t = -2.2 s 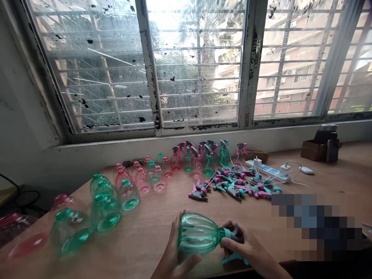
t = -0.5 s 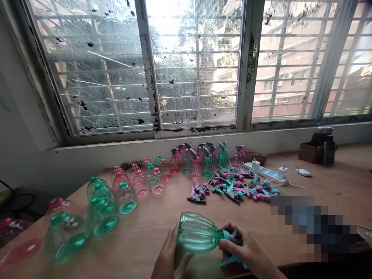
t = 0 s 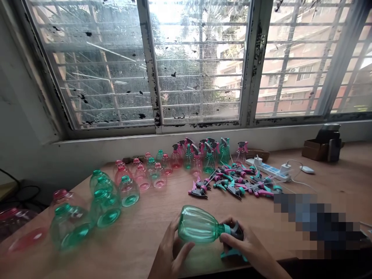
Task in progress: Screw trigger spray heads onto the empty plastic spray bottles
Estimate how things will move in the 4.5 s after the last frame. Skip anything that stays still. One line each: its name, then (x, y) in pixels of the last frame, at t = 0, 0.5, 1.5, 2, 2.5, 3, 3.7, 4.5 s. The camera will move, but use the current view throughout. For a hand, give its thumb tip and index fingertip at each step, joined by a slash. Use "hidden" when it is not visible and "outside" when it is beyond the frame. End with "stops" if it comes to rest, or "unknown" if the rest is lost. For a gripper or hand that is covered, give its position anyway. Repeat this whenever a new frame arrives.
green translucent plastic bottle: (198, 225) (198, 225) (199, 229) stops
left hand: (190, 239)/(186, 216) (187, 236)/(185, 217) (184, 237)/(183, 223) (193, 253)/(182, 214) (191, 247)/(184, 213) (188, 248)/(181, 214) (191, 250)/(181, 213) (195, 253)/(184, 214)

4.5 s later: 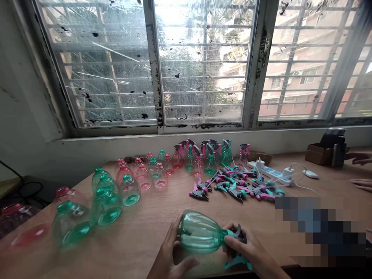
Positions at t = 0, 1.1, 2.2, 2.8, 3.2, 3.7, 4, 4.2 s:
left hand: (196, 256)/(185, 215) (194, 259)/(183, 215) (195, 258)/(182, 214) (196, 262)/(179, 213) (193, 256)/(181, 213) (194, 256)/(181, 214) (197, 267)/(178, 214) (195, 257)/(181, 213)
right hand: (225, 237)/(226, 238) (224, 240)/(222, 238) (223, 245)/(223, 239) (223, 243)/(222, 237) stops

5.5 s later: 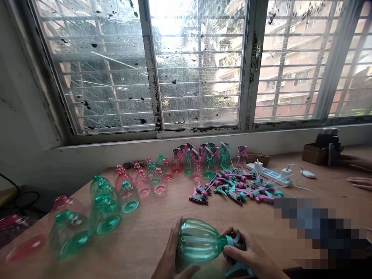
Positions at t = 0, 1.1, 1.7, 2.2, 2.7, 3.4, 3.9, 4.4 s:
left hand: (195, 265)/(179, 219) (191, 258)/(181, 219) (194, 260)/(183, 220) (193, 263)/(181, 220) (196, 268)/(176, 217) (199, 275)/(178, 218) (198, 269)/(177, 218) (195, 260)/(180, 218)

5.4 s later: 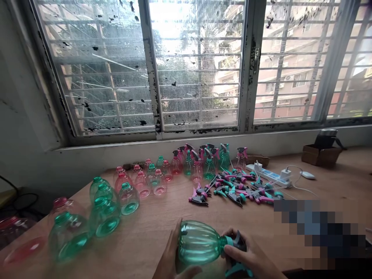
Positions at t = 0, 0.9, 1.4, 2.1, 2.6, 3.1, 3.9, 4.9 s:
left hand: (197, 265)/(181, 220) (192, 260)/(179, 220) (195, 260)/(183, 221) (192, 257)/(181, 220) (193, 257)/(185, 222) (192, 256)/(185, 223) (193, 257)/(181, 220) (196, 262)/(184, 221)

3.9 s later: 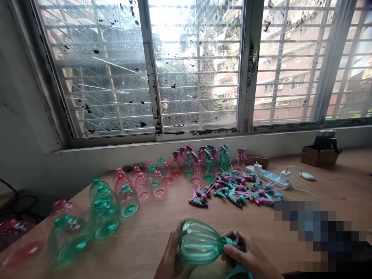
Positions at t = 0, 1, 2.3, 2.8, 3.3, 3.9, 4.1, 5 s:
left hand: (193, 260)/(181, 223) (196, 265)/(183, 223) (190, 256)/(183, 224) (186, 251)/(187, 229) (187, 254)/(186, 233) (188, 255)/(188, 239) (187, 254)/(187, 234) (188, 255)/(187, 237)
right hand: (224, 245)/(223, 245) (224, 247)/(223, 248) (225, 244)/(223, 243) (225, 242)/(223, 242) (225, 239)/(226, 251) (225, 233)/(228, 256) (226, 232)/(229, 253) (225, 234)/(227, 248)

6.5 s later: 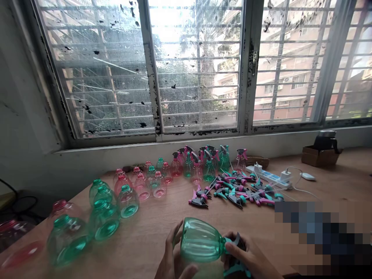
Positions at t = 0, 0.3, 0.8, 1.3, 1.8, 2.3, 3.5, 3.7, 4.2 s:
green translucent plastic bottle: (201, 240) (201, 244) (199, 245) (200, 250) (202, 253) (205, 249) (183, 177) (181, 172) (181, 172)
teal and grey trigger spray head: (236, 248) (236, 250) (235, 247) (237, 247) (237, 247) (242, 248) (183, 162) (180, 157) (180, 157)
left hand: (192, 262)/(181, 227) (190, 264)/(179, 225) (190, 271)/(177, 224) (192, 278)/(179, 226) outside/(189, 241) outside/(196, 238) unknown
right hand: (225, 242)/(224, 247) (226, 247)/(222, 247) (225, 257)/(220, 243) (225, 256)/(220, 235) (229, 248)/(223, 245) (234, 241)/(226, 247) (228, 237)/(226, 251) stops

